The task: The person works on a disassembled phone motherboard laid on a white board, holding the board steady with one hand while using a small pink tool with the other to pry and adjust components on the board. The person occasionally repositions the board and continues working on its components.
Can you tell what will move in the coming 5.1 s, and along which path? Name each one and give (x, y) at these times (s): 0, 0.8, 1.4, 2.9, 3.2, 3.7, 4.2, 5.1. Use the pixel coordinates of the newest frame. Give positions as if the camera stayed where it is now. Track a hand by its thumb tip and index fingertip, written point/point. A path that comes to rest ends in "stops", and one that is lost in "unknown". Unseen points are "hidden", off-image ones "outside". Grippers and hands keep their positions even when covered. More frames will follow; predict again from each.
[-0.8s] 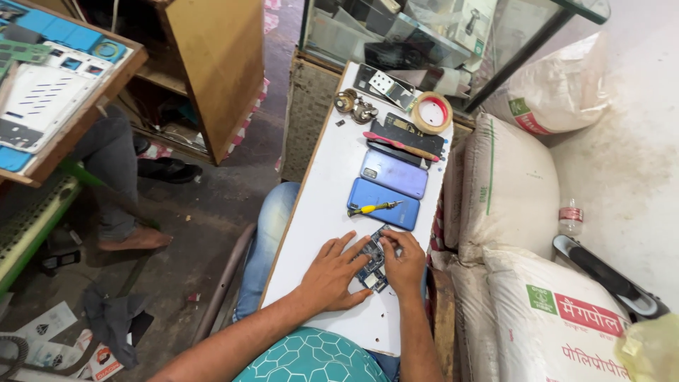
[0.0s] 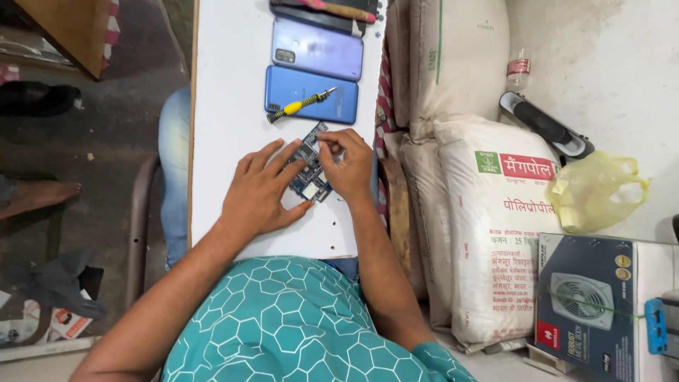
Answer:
small thin pry tool: (333, 147) (327, 149) (330, 135) (341, 130) (339, 131) (342, 133) (340, 136) (335, 143)
right hand: (320, 140)/(318, 129) (316, 144)/(315, 136) (322, 129)/(324, 123) (330, 124)/(331, 118) (328, 123)/(330, 118) (333, 129)/(329, 116) (327, 132)/(328, 119) (324, 135)/(322, 127)

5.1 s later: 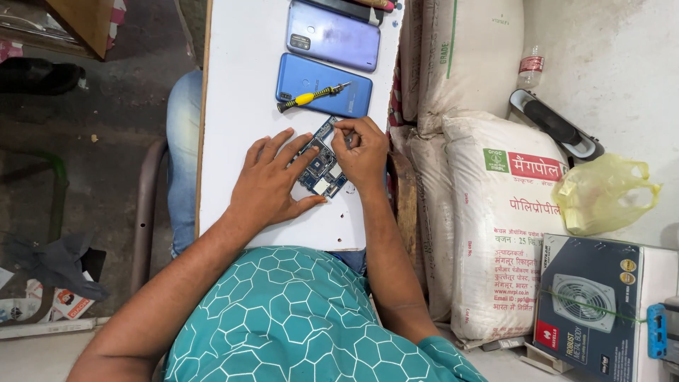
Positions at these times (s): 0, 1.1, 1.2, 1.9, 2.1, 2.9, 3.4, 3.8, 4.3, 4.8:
small thin pry tool: (346, 136) (335, 139) (332, 142) (333, 149) (334, 152) (335, 138) (335, 138) (337, 136) (333, 139) (330, 140)
right hand: (335, 127)/(334, 119) (326, 134)/(327, 126) (324, 138)/(323, 130) (329, 132)/(329, 126) (324, 145)/(324, 137) (328, 133)/(326, 126) (327, 131)/(326, 126) (331, 130)/(330, 125) (326, 131)/(325, 127) (322, 131)/(321, 125)

